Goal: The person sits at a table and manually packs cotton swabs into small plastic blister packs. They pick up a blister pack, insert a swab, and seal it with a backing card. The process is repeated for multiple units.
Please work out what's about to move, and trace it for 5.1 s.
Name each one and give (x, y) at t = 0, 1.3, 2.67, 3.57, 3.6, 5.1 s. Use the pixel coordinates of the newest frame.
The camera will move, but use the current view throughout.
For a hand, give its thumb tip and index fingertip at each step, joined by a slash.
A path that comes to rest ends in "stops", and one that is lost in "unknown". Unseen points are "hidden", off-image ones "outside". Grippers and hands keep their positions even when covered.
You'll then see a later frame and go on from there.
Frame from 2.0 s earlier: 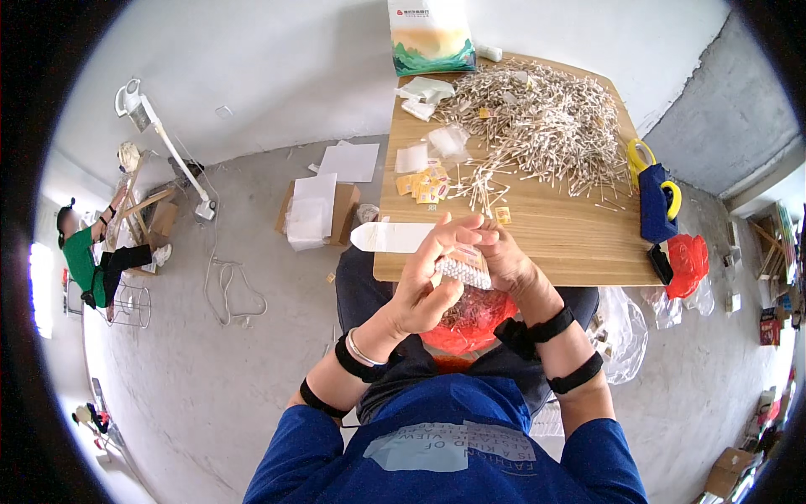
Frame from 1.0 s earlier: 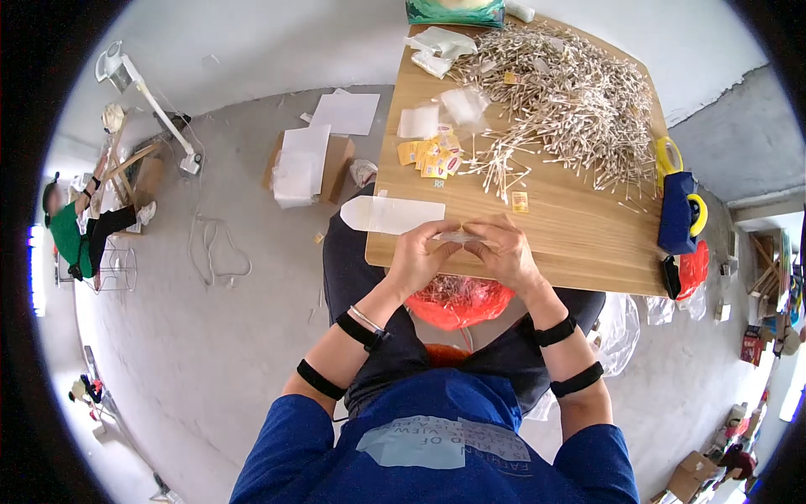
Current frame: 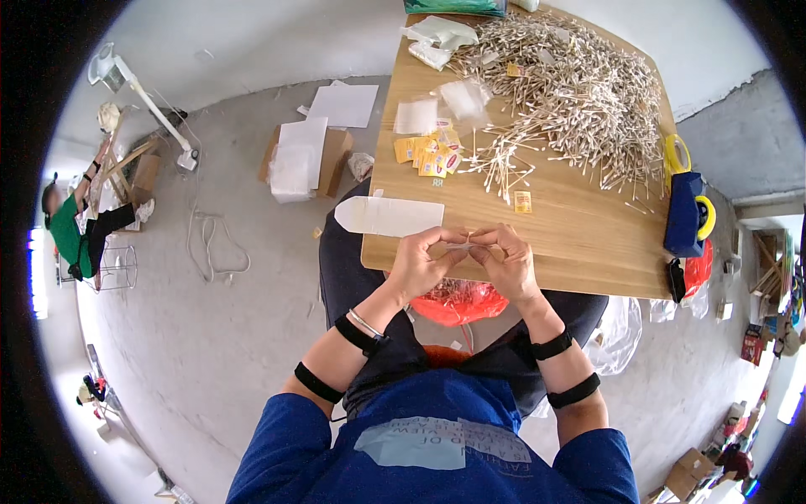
clear plastic packet of cotton swabs: (461, 249) (463, 239) (467, 240) stops
left hand: (463, 249)/(463, 236) (457, 230)/(464, 230) stops
right hand: (472, 250)/(473, 242) (473, 239)/(470, 232) stops

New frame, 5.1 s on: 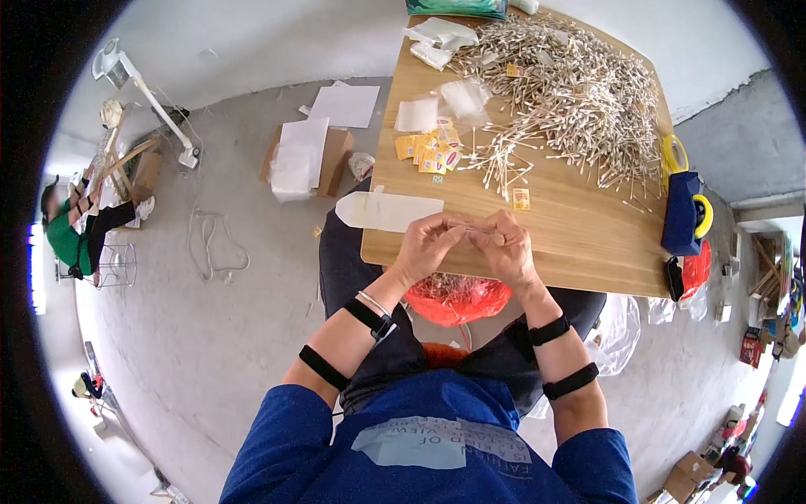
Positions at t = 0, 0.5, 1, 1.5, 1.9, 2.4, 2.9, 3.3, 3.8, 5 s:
left hand: (461, 231)/(466, 232) (461, 233)/(463, 227) (452, 247)/(463, 233) (453, 243)/(464, 226) (452, 247)/(463, 228) (457, 245)/(465, 227) (456, 246)/(464, 230) (456, 246)/(463, 230) (468, 227)/(468, 211) (461, 222)/(468, 220)
right hand: (472, 237)/(474, 229) (474, 234)/(476, 231) (485, 249)/(478, 234) (484, 246)/(477, 224) (483, 248)/(476, 227) (482, 250)/(475, 226) (479, 253)/(475, 229) (479, 251)/(472, 229) (480, 225)/(478, 220) (475, 227)/(478, 227)

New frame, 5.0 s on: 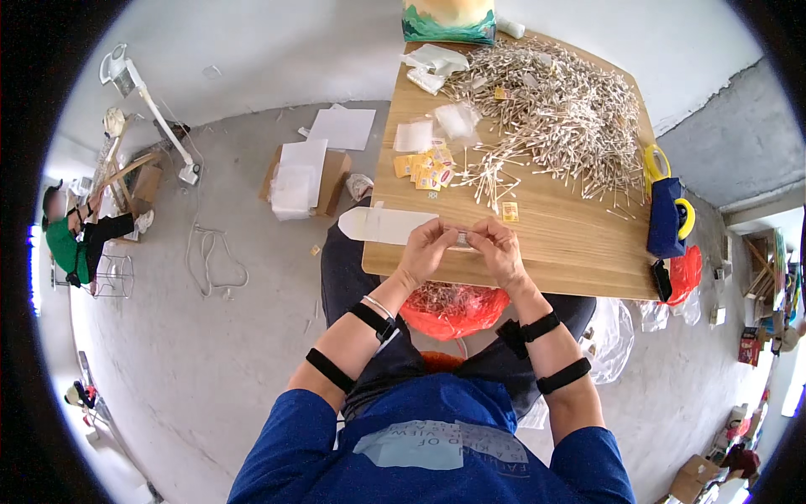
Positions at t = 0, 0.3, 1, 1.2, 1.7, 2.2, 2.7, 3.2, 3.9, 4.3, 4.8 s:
clear plastic packet of cotton swabs: (462, 239) (460, 242) (459, 243) (460, 242) (460, 242) (461, 242) (463, 252) (458, 256) (472, 278) (493, 290) (491, 327)
left hand: (455, 233)/(461, 232) (455, 233)/(459, 234) (451, 239)/(456, 238) (451, 238)/(456, 238) (456, 236)/(455, 226) (453, 231)/(458, 227) (460, 237)/(461, 235) (447, 232)/(450, 234) (473, 247)/(471, 249) (464, 260)/(465, 229) (493, 350)/(507, 327)
right hand: (468, 238)/(471, 238) (463, 237)/(467, 239) (465, 239)/(465, 240) (466, 238)/(467, 240) (461, 238)/(468, 233) (471, 234)/(475, 228) (475, 238)/(480, 236) (499, 239)/(499, 233) (478, 249)/(477, 245) (500, 245)/(491, 247) (482, 268)/(459, 274)

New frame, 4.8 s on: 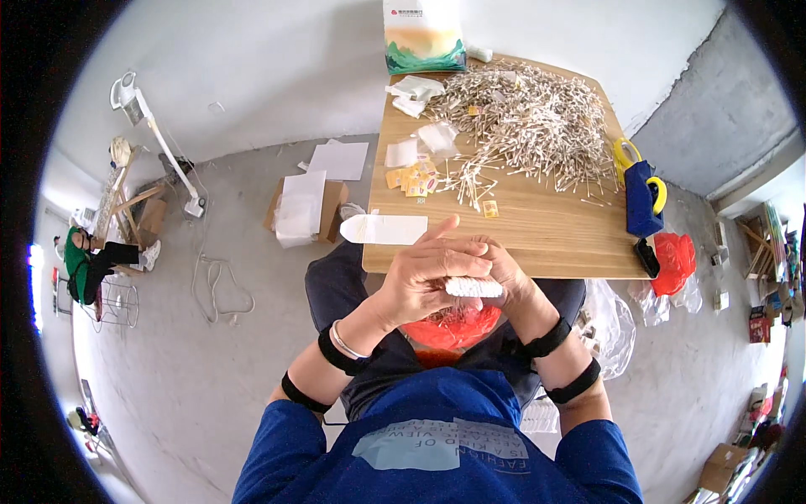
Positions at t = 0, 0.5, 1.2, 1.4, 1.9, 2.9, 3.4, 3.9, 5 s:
clear plastic packet of cotton swabs: (474, 286) (468, 287) (475, 283) (474, 278) (476, 283) (481, 274) (476, 278) (481, 273) (481, 264)
left hand: (476, 305)/(484, 277) (488, 310)/(490, 280) (475, 311)/(476, 275) (474, 306)/(477, 268) (493, 310)/(493, 282) (483, 299)/(483, 263) (482, 300)/(492, 270) (477, 300)/(485, 252) (480, 284)/(475, 253)
right hand: (461, 240)/(442, 246) (462, 239)/(431, 243) (458, 248)/(440, 252) (459, 248)/(442, 254) (469, 242)/(438, 245) (471, 241)/(457, 248) (469, 237)/(446, 243) (474, 231)/(457, 241) (475, 228)/(463, 235)

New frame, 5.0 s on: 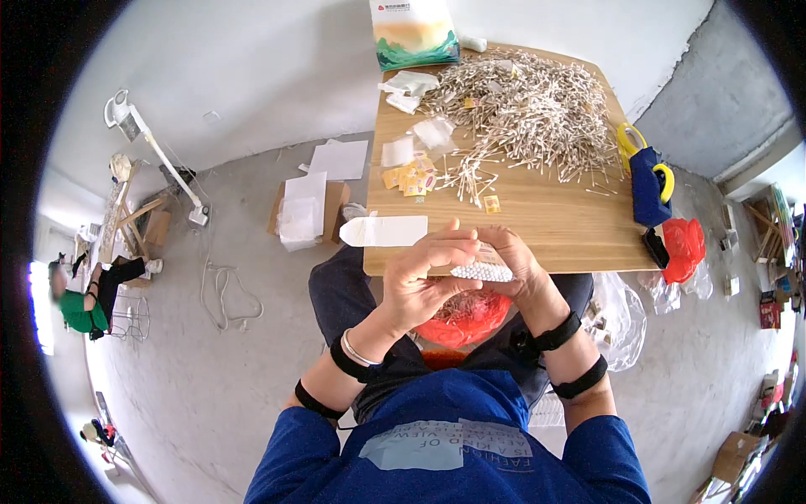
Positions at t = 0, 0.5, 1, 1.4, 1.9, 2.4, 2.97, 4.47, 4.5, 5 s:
clear plastic packet of cotton swabs: (481, 267) (475, 277) (468, 276) (454, 262) (452, 244) (453, 255) (455, 258) stops
left hand: (480, 289)/(472, 258) (497, 299)/(495, 270) (496, 291)/(491, 270) (443, 244)/(428, 212) (444, 250)/(439, 236) (450, 260)/(450, 244) (450, 258)/(451, 250) (444, 264)/(445, 245) (445, 264)/(445, 244) (442, 270)/(448, 252)
right hand: (474, 229)/(462, 236) (467, 236)/(449, 237) (457, 241)/(438, 239) (458, 226)/(457, 236) (455, 246)/(453, 232) (464, 261)/(460, 241) (464, 257)/(459, 253) (469, 263)/(458, 248) stops

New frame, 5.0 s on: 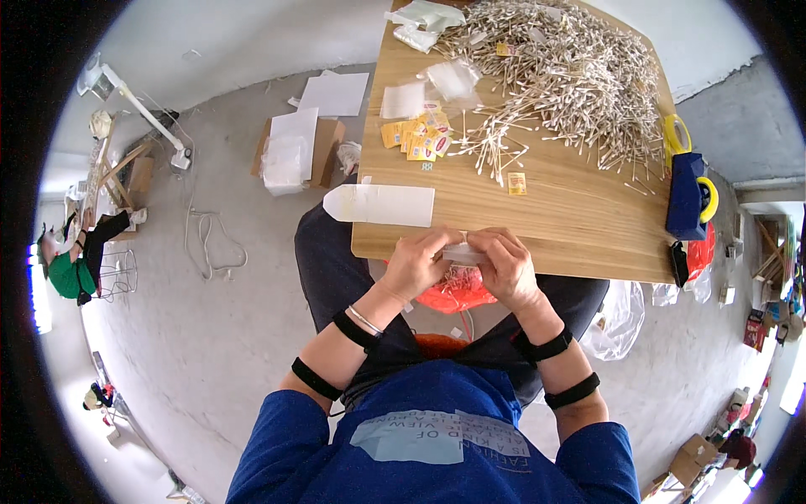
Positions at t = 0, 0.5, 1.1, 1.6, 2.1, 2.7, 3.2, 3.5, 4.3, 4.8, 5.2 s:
clear plastic packet of cotton swabs: (463, 253) (465, 248) (465, 250) (462, 251) (463, 248) (463, 237) stops
left hand: (447, 256)/(457, 238) (452, 254)/(459, 233) (449, 250)/(454, 234) (454, 252)/(460, 227) (452, 248)/(459, 231) (455, 247)/(457, 226) (457, 246)/(462, 228) (453, 248)/(461, 233) (458, 244)/(459, 237) (450, 239)/(461, 235) (446, 237)/(460, 230)
right hand: (484, 258)/(474, 240) (484, 253)/(478, 230) (482, 252)/(472, 237) (476, 254)/(471, 228) (479, 253)/(470, 236) (472, 251)/(473, 224) (473, 246)/(474, 234) (472, 247)/(472, 234) (470, 247)/(471, 241) (471, 245)/(468, 242) (469, 240)/(467, 239)

